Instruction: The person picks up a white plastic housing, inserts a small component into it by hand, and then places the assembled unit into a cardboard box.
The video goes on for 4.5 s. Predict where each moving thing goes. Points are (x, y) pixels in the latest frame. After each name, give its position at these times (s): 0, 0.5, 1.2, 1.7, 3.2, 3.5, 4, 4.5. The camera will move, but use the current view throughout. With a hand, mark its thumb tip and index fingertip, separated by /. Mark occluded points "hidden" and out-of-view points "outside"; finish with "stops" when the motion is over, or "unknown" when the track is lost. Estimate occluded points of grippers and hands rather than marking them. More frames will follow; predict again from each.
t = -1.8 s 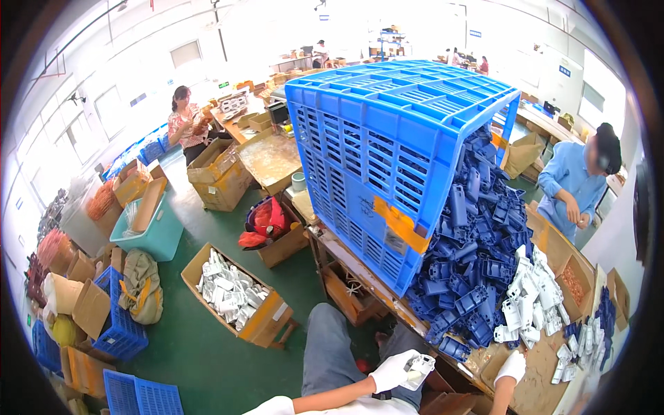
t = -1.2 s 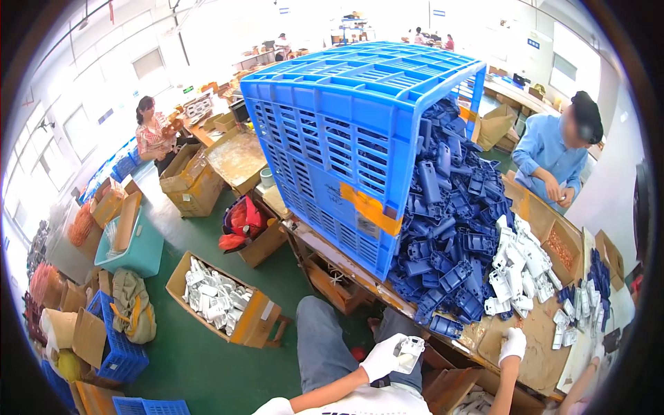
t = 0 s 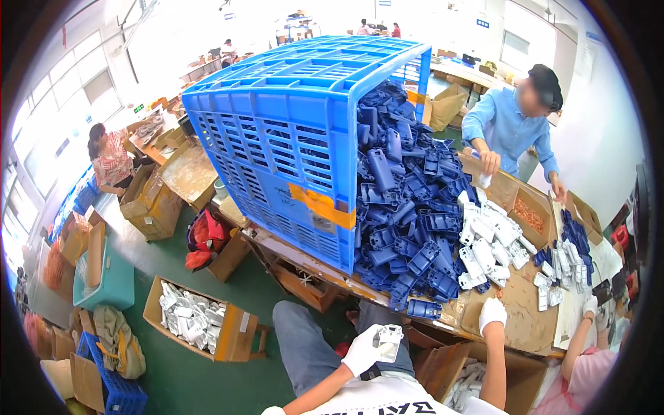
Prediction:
white plastic housing: (388, 343) (388, 341) (390, 344) (389, 343) (394, 311) (389, 313) (402, 292) (397, 268)
left hand: (391, 344)/(391, 333) (389, 342)/(388, 332) (389, 346)/(390, 334) (390, 345)/(391, 334) (398, 316)/(393, 305) (390, 316)/(387, 305) (395, 299)/(393, 287) (389, 269)/(388, 245)
right hand: (487, 310)/(488, 308) (486, 312)/(488, 307) (487, 304)/(490, 300) (491, 298)/(493, 293) (405, 312)/(404, 306) (397, 311)/(395, 307) (400, 293)/(402, 280) (398, 264)/(396, 249)

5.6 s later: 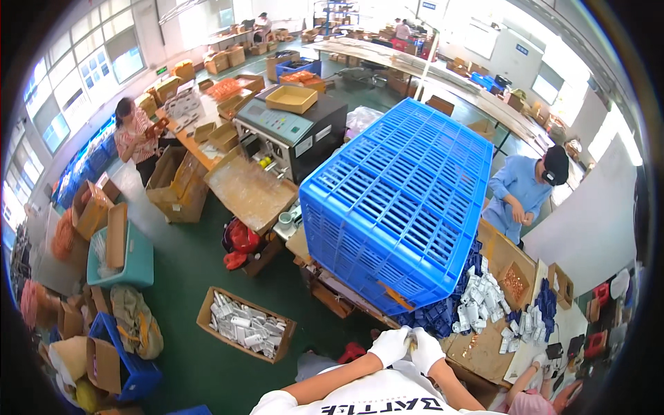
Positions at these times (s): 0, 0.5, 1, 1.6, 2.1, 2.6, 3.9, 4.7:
white plastic housing: (410, 342) (392, 345) (406, 338) (392, 334) (383, 346) (392, 353) (442, 330) (475, 328)
left hand: (408, 339)/(408, 332) (389, 340)/(390, 334) (295, 375)/(289, 375) (274, 379)/(269, 378) (280, 367)/(277, 365) (278, 380)/(276, 379) (441, 328)/(443, 321) (473, 323)/(480, 320)
right hand: (411, 342)/(412, 333) (397, 341)/(395, 335) (413, 333)/(414, 328) (397, 328)/(399, 320) (384, 339)/(384, 333) (393, 344)/(390, 340) (446, 330)/(444, 325) (475, 330)/(477, 324)

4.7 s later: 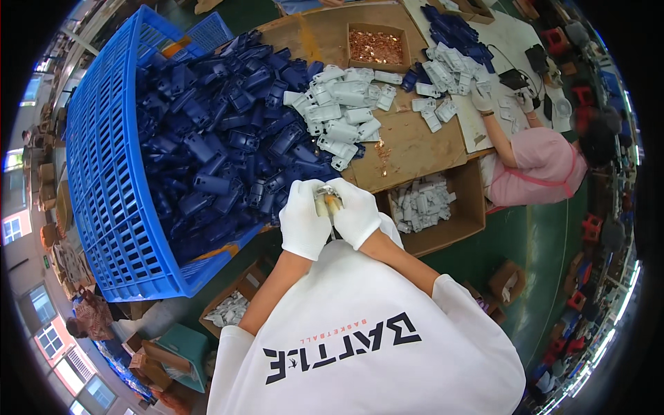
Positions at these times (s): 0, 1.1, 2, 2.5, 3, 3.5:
white plastic housing: (328, 199) (306, 176) (300, 197) (308, 203) (314, 190) (326, 178)
left hand: (318, 197)/(321, 188) (323, 191)/(309, 171) (313, 207)/(299, 189) (318, 214)/(309, 194) (326, 205)/(312, 182) (336, 193)/(323, 166)
right hand: (332, 197)/(327, 188) (326, 186)/(309, 171) (313, 216)/(296, 198) (317, 222)/(305, 206) (332, 203)/(317, 187) (339, 187)/(329, 175)

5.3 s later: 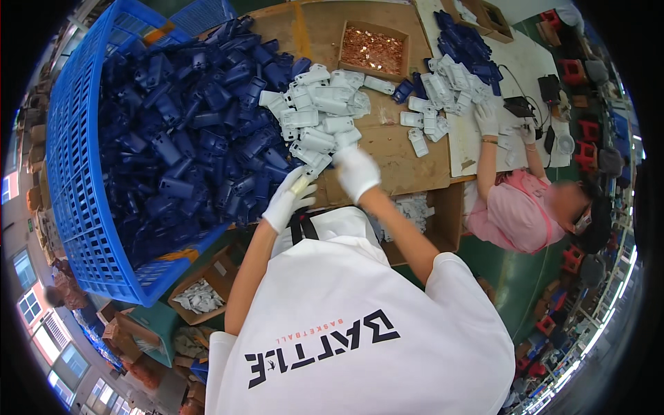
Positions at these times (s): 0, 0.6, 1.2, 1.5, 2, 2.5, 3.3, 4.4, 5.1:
white plastic housing: (316, 167) (307, 194) (298, 205) (297, 188) (298, 192) (301, 192) (298, 196) (295, 195) (295, 191)
left hand: (304, 179)/(309, 171) (308, 183)/(312, 176) (287, 193)/(309, 193) (300, 191)/(290, 175) (303, 199)/(294, 176) (303, 198)/(298, 178) (298, 196)/(293, 182) stops
right hand: (343, 164)/(339, 158) (358, 168)/(357, 164) (360, 155)/(359, 146) (357, 149)/(358, 145) (358, 152)/(362, 150) (363, 153)/(362, 152) (356, 157)/(352, 150) (359, 155)/(362, 156) (358, 154)/(363, 151)

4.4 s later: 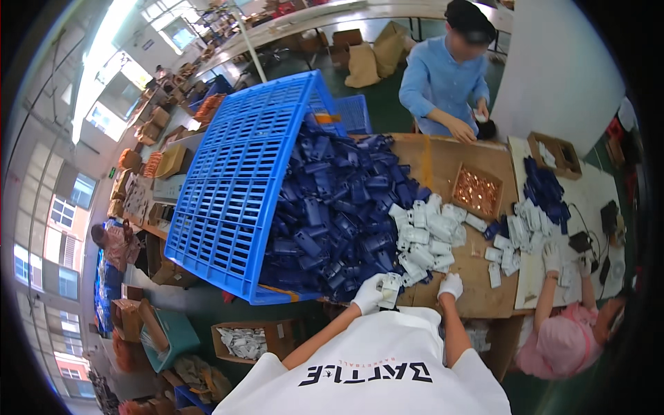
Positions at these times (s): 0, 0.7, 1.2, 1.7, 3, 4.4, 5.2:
white plastic housing: (389, 290) (390, 288) (390, 287) (391, 288) (386, 288) (395, 273) (396, 275)
small copper contact: hidden hidden hidden (450, 271) (450, 271) (402, 272) hidden
left hand: (392, 292)/(392, 280) (392, 291)/(391, 276) (392, 290)/(390, 276) (393, 291)/(393, 277) (388, 292)/(389, 281) (395, 276)/(393, 263) (396, 279)/(398, 269)
right hand: (445, 277)/(446, 278) (444, 276)/(448, 274) (445, 276)/(448, 275) (448, 278)/(451, 276) (448, 272)/(452, 270) (405, 277)/(402, 267) (407, 270)/(409, 270)

